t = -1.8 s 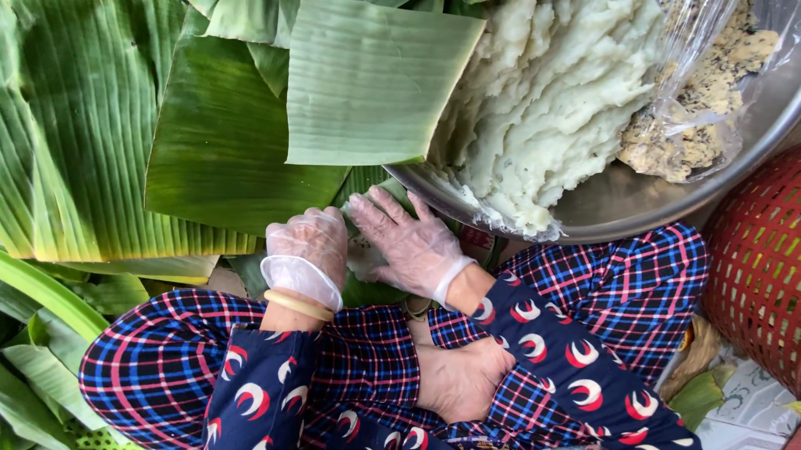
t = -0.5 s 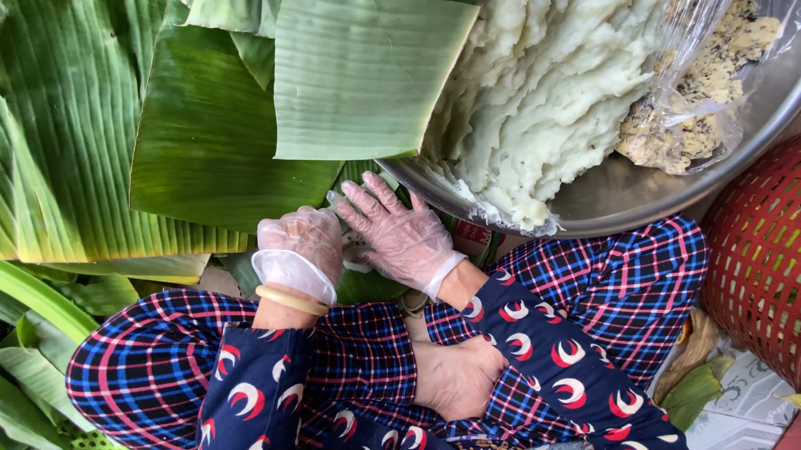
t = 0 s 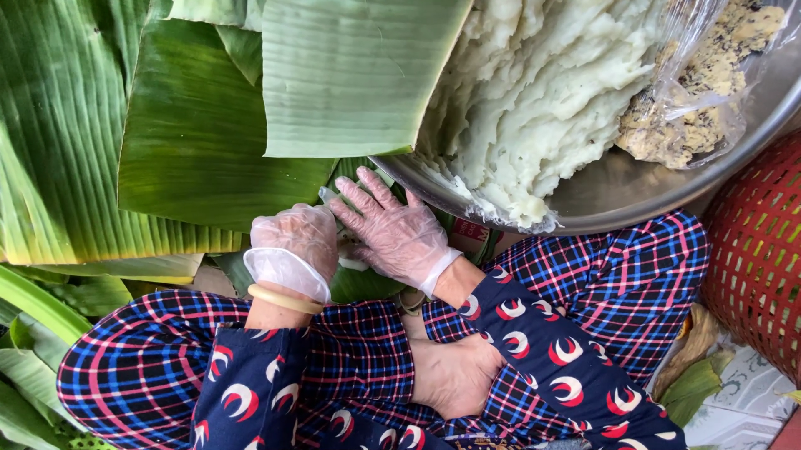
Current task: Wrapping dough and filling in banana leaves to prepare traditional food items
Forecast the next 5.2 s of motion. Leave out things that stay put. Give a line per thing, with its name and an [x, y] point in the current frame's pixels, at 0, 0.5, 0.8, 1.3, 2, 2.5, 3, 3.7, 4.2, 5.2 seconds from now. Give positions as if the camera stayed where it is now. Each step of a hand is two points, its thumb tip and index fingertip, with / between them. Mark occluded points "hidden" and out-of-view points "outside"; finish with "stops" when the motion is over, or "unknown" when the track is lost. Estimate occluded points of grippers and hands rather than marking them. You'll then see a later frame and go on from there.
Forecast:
banana leaf wrapper: hidden hidden hidden hidden [360, 211] [337, 204] [340, 205] [347, 214] [344, 214] [339, 205]
flattened dough piece with speckled filling: [350, 252] [352, 255] [353, 255] [355, 256] [365, 245] [363, 219] [363, 221] hidden hidden hidden
left hand: [322, 227]/[320, 230] [304, 227]/[301, 228] [305, 231]/[300, 231] [329, 232]/[319, 229] [335, 243]/[321, 231] [360, 264]/[339, 235] [348, 269]/[336, 256] [328, 250]/[313, 257] [325, 246]/[312, 254] [326, 244]/[316, 247]
right hand: [355, 254]/[332, 204] [355, 252]/[332, 203] [355, 253]/[332, 202] [351, 250]/[331, 200] [401, 266]/[373, 216] [410, 270]/[380, 223] [409, 277]/[383, 217] [386, 273]/[363, 230] [369, 275]/[350, 228] [369, 277]/[338, 223]

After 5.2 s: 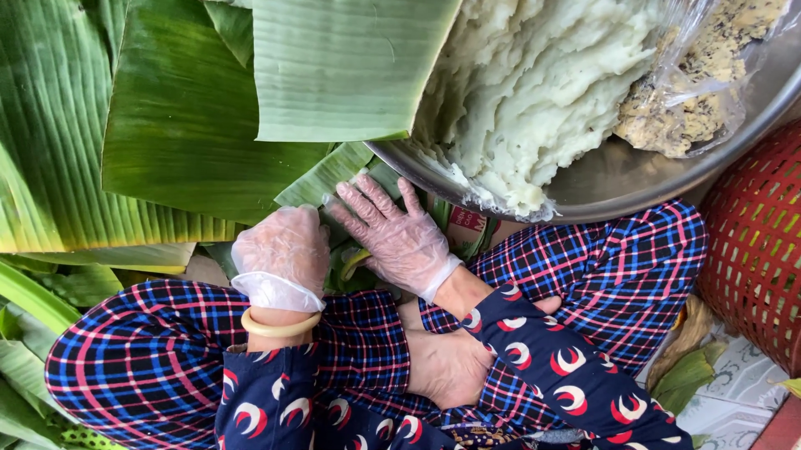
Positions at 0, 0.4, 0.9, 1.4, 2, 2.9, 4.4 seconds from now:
banana leaf wrapper: [332, 190] [330, 188] [327, 188] [327, 188] [326, 187] [326, 185] [299, 193]
yellow-green leaf strip loop: [354, 261] [357, 263] [360, 266] [361, 266] [361, 267] [357, 267] [320, 210]
right hand: [363, 264]/[331, 208] [362, 266]/[330, 207] [352, 263]/[331, 209] [354, 263]/[331, 209] [359, 262]/[334, 209] [358, 258]/[330, 207] [315, 206]/[296, 163]

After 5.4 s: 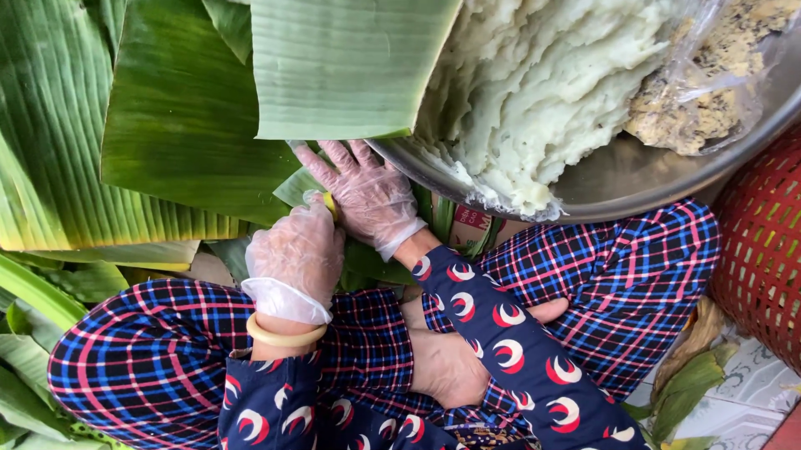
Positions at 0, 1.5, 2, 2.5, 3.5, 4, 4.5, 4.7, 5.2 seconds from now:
left hand: [332, 228]/[316, 214] [334, 225]/[319, 221] [334, 226]/[320, 220] [330, 227]/[320, 218] [332, 226]/[318, 203] [329, 225]/[321, 215] [321, 215]/[315, 196] stops

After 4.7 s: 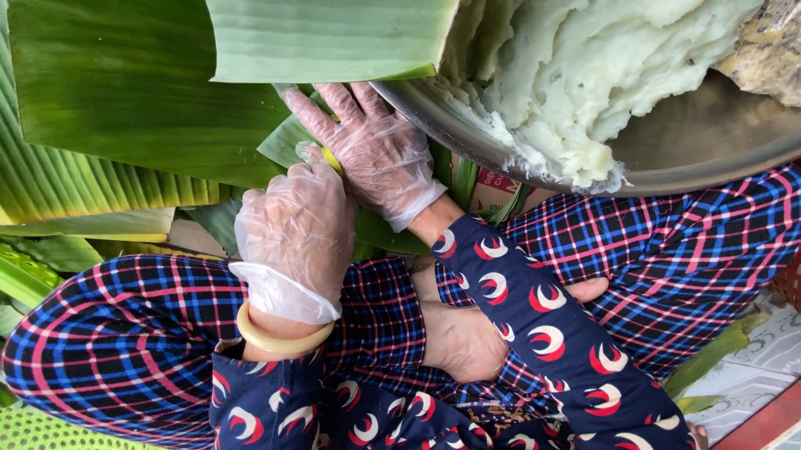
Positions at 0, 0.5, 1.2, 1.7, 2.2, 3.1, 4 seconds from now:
banana leaf wrapper: [284, 141] [286, 140] [349, 149] [309, 152] [331, 151] [92, 400] [72, 315]
yellow-green leaf strip loop: [330, 157] [330, 156] [432, 166] [335, 185] [375, 199] [447, 224] [443, 218]
left hand: [318, 175]/[312, 161] [314, 176]/[313, 161] [314, 200]/[292, 195] [291, 188]/[272, 189] [309, 148]/[292, 125] outside [50, 360]/[33, 337]
right hand: [310, 146]/[289, 90] [310, 143]/[286, 85] [430, 148]/[398, 121] [333, 151]/[290, 113] [358, 159]/[308, 99] [441, 224]/[422, 203] [439, 217]/[417, 193]

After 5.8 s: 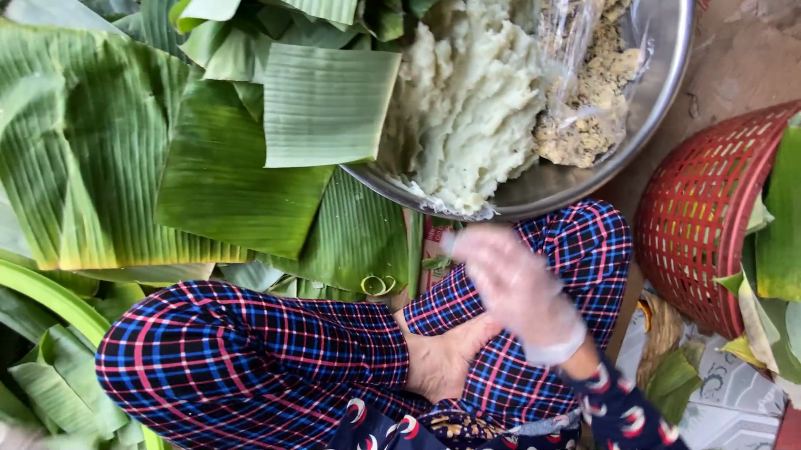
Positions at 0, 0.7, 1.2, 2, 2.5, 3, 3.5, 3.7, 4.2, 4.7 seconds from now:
round lump of pale dough: hidden hidden hidden hidden [445, 164] [426, 163] [438, 154] [401, 140] [400, 147] [412, 145]
right hand: [462, 261]/[448, 252] [399, 187]/[395, 184] [432, 188]/[432, 190] [452, 184]/[454, 186] [417, 165]/[419, 129] [436, 183]/[421, 153] [448, 170]/[450, 145] [530, 177]/[534, 141] [595, 88]/[579, 82] [587, 74]/[584, 66]

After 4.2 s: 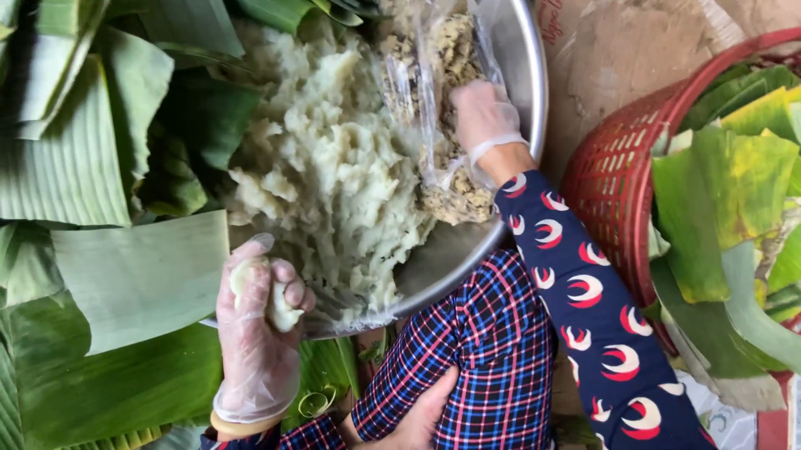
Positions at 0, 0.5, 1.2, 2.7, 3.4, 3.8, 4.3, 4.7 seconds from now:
pale square banana leaf piece: [146, 278] [146, 278] [146, 278] [146, 278] [147, 266] [277, 321] [255, 348] [253, 333]
round lump of pale dough: [267, 291] [281, 281] [294, 284] [311, 302] [341, 292] [296, 349] [264, 339] [252, 337]
pinch of yellow speckled filling: hidden [448, 129] [301, 286] hidden hidden hidden hidden hidden
left hand: [263, 270]/[263, 247] [284, 264]/[283, 234] [284, 270]/[282, 238] [289, 291]/[278, 262] [202, 324]/[168, 316] [285, 358]/[274, 296] [202, 320]/[229, 282] [173, 319]/[243, 288]
right hand: [479, 118]/[462, 115] [445, 145]/[440, 136] [309, 258]/[317, 207] [277, 316]/[279, 249] [326, 257]/[318, 258] [296, 351]/[269, 303] [254, 364]/[223, 311] [298, 369]/[234, 351]

